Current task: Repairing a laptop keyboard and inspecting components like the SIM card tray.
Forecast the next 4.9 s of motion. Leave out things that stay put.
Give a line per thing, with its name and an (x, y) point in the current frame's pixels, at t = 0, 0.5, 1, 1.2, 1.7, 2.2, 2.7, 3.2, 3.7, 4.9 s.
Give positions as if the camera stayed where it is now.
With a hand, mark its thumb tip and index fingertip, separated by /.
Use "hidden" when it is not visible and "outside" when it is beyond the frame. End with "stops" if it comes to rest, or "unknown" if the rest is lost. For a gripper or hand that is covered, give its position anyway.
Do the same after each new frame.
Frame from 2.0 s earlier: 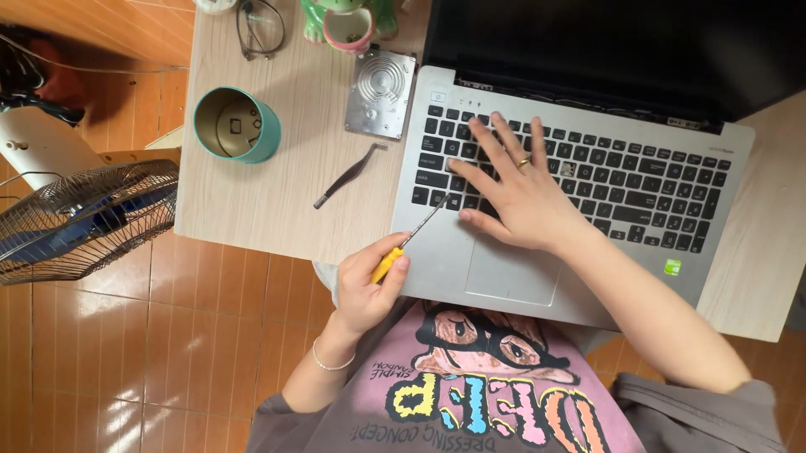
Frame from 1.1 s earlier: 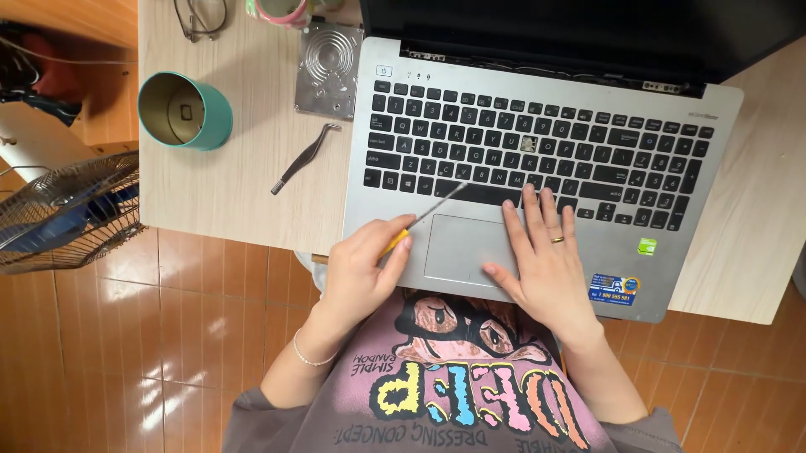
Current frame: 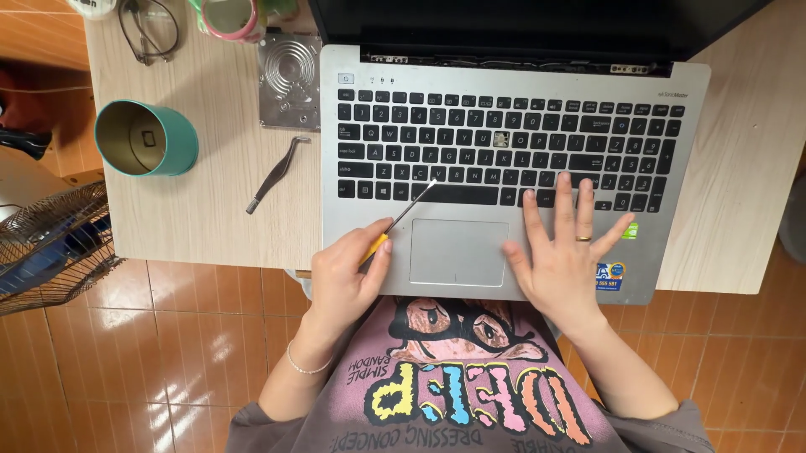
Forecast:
yellow-handled screwdriver: (393, 224) (393, 221) (394, 220) (394, 220) (396, 215) (397, 215) (397, 214) (386, 217) (375, 223) hidden
left hand: (388, 241)/(390, 221) (389, 236)/(388, 217) (391, 234)/(390, 216) (391, 234)/(390, 216) (392, 233)/(390, 213) (393, 232)/(390, 214) (394, 230)/(391, 212) (380, 233)/(380, 210) (373, 237)/(376, 214) (429, 192)/(427, 195)
right hand: (501, 243)/(526, 194) (525, 207)/(528, 194) (524, 203)/(532, 191) (520, 207)/(527, 197) (465, 248)/(528, 190) (460, 245)/(518, 188) (477, 266)/(532, 195) (503, 265)/(550, 202) (434, 212)/(430, 171) (451, 176)/(437, 160)

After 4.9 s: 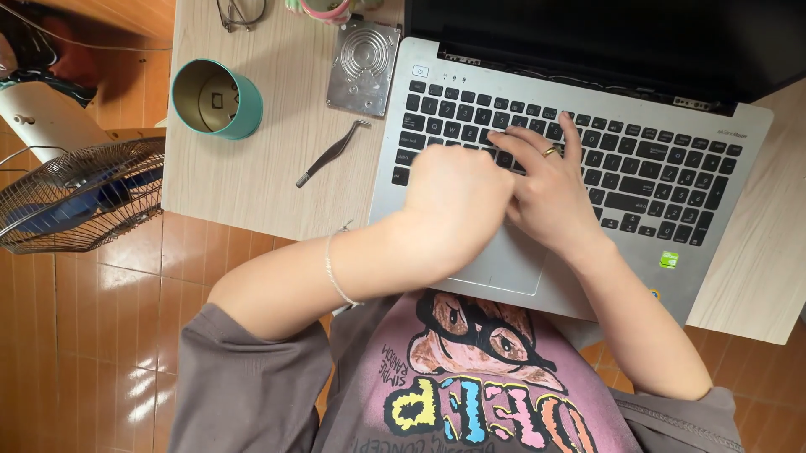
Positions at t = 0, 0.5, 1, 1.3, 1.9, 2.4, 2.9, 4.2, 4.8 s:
yellow-handled screwdriver: hidden (453, 214) (450, 217) (461, 207) (391, 194) (340, 185) stops
left hand: (484, 201)/(480, 203) (433, 262)/(446, 210) (436, 257)/(449, 211) (458, 240)/(460, 208) (366, 241)/(377, 215) (338, 206)/(336, 181) (344, 209)/(344, 185) (392, 222)/(402, 205) (408, 234)/(421, 216)
right hand: (498, 191)/(488, 173) (488, 186)/(483, 175) (484, 188)/(486, 175) (484, 181)/(489, 174) (482, 186)/(485, 178) (488, 181)/(493, 188) (489, 173)/(495, 179) (512, 189)/(511, 154) (517, 178)/(506, 150)

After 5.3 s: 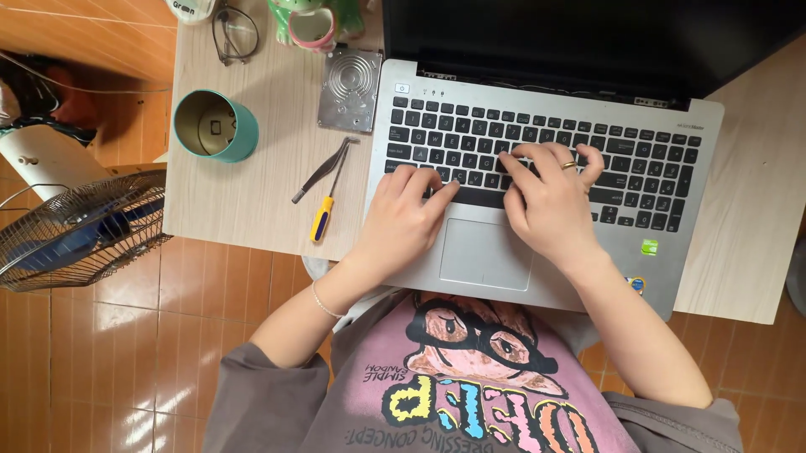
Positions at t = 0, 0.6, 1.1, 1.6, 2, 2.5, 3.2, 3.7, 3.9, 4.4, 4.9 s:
yellow-handled screwdriver: (331, 194) (331, 194) (331, 194) (331, 194) (331, 194) (331, 194) (331, 194) (331, 194) (331, 194) (331, 193) (333, 223)
left hand: (439, 208)/(454, 184) (437, 208)/(455, 182) (433, 205)/(452, 181) (444, 204)/(451, 175) (447, 206)/(446, 194) (381, 223)/(398, 200) (391, 234)/(408, 213) (396, 228)/(412, 207) (402, 226)/(416, 206) (344, 210)/(348, 184) (334, 226)/(335, 202)
right hand: (516, 186)/(504, 160) (510, 179)/(492, 160) (484, 207)/(471, 186) (480, 203)/(469, 185) (478, 201)/(472, 190) (469, 181)/(474, 179) (475, 194)/(465, 184) (476, 220)/(465, 190) (474, 220)/(461, 191) (473, 212)/(463, 191) (469, 185)/(472, 179)

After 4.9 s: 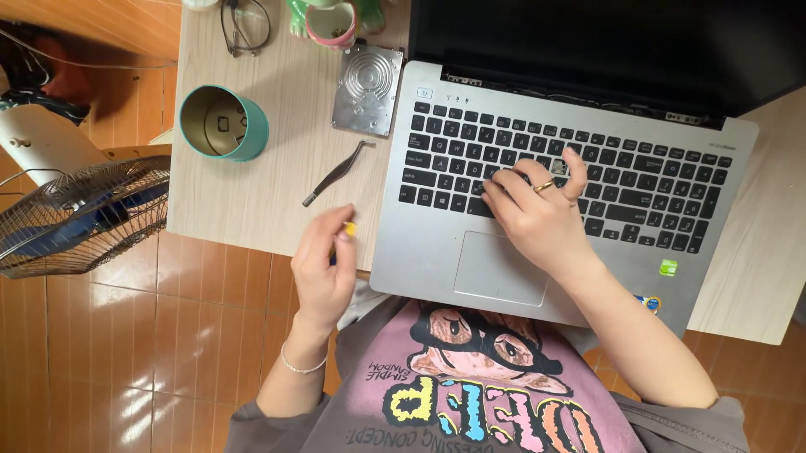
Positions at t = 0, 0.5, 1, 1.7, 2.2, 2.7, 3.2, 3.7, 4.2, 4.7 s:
yellow-handled screwdriver: (348, 229) (431, 232) (424, 230) (436, 226) (438, 221) (426, 231) (436, 222) (442, 221) (412, 225) (409, 225)
black C keycap: (479, 187) (480, 189) (515, 223) (509, 242) stops
left hand: (349, 234)/(350, 208) (430, 245)/(435, 226) (422, 245)/(423, 223) (435, 238)/(440, 222) (436, 232)/(440, 218) (419, 244)/(421, 230) (431, 239)/(437, 222) (439, 238)/(444, 218) (406, 241)/(409, 226) (403, 240)/(406, 225)
right hand: (488, 194)/(492, 187) (490, 185)/(494, 185) (526, 230)/(530, 230) (506, 206)/(494, 193) (497, 199)/(485, 187) (544, 199)/(543, 187) (523, 201)/(493, 184) (503, 203)/(486, 185) (485, 191)/(486, 189) (487, 188)/(491, 194)

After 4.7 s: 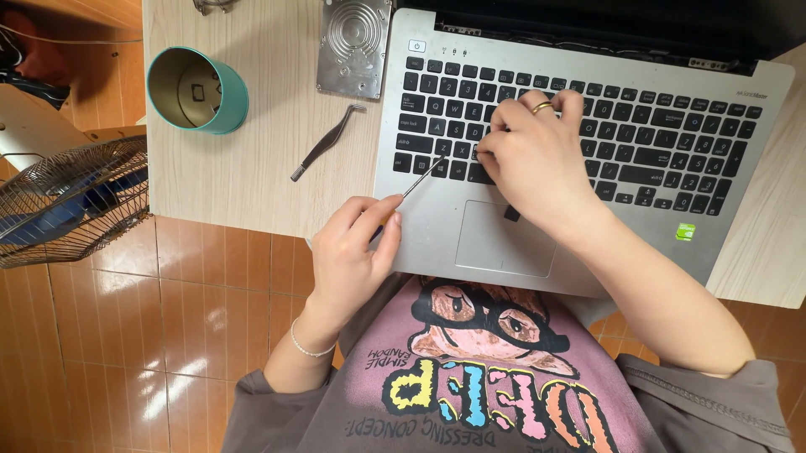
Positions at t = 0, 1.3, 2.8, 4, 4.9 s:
yellow-handled screwdriver: (402, 199) (443, 207) (437, 213) stops
black C keycap: (511, 213) (515, 213) (509, 267) (502, 260) (443, 190)
left hand: (395, 215)/(399, 199) (422, 227)/(440, 205) (490, 268)/(496, 253) (493, 270)/(504, 245) (432, 194)/(433, 183)
right hand: (486, 154)/(491, 161) (514, 221)/(522, 208) (526, 269)/(538, 261) (508, 262)/(505, 256) (502, 181)/(502, 167)

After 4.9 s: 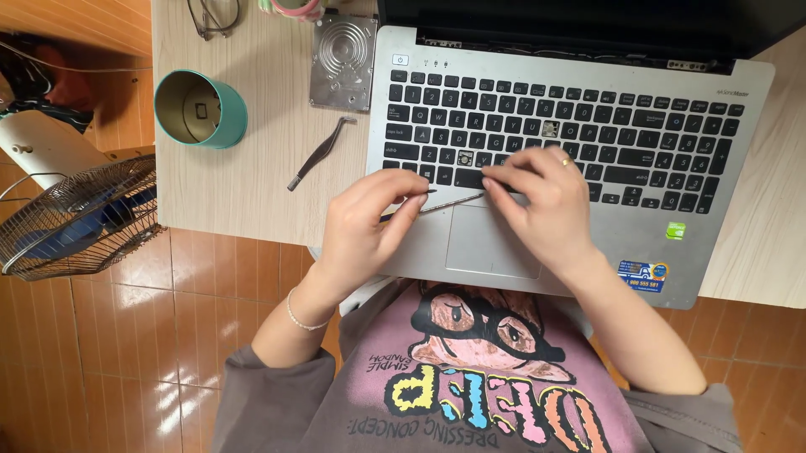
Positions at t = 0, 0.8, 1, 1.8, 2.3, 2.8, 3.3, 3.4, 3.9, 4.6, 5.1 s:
black C keycap: (428, 191) (405, 202) (405, 203) (407, 208) (404, 215) (451, 228) (497, 241) (497, 241) (500, 243) (504, 245) (546, 263)
small key hinge clip: (465, 159) (465, 159) (465, 159) (469, 163) (471, 163) (472, 162) (499, 169) (515, 205) (514, 248) (497, 241) (537, 270)
left hand: (420, 197)/(420, 186) (398, 208)/(399, 197) (398, 210)/(397, 198) (400, 214)/(398, 204) (398, 221)/(396, 213) (466, 265)/(473, 250) (470, 258)/(484, 240) (471, 256)/(480, 240) (499, 256)/(503, 249) (489, 246)/(491, 240) (522, 271)/(531, 270)
right hand: (490, 184)/(490, 171) (481, 162)/(480, 163) (480, 165)/(484, 164) (481, 168)/(483, 167) (485, 167)/(494, 172) (487, 164)/(492, 165) (510, 176)/(515, 169) (520, 211)/(526, 206) (513, 263)/(517, 247) (504, 253)/(516, 236) (545, 276)/(551, 244)

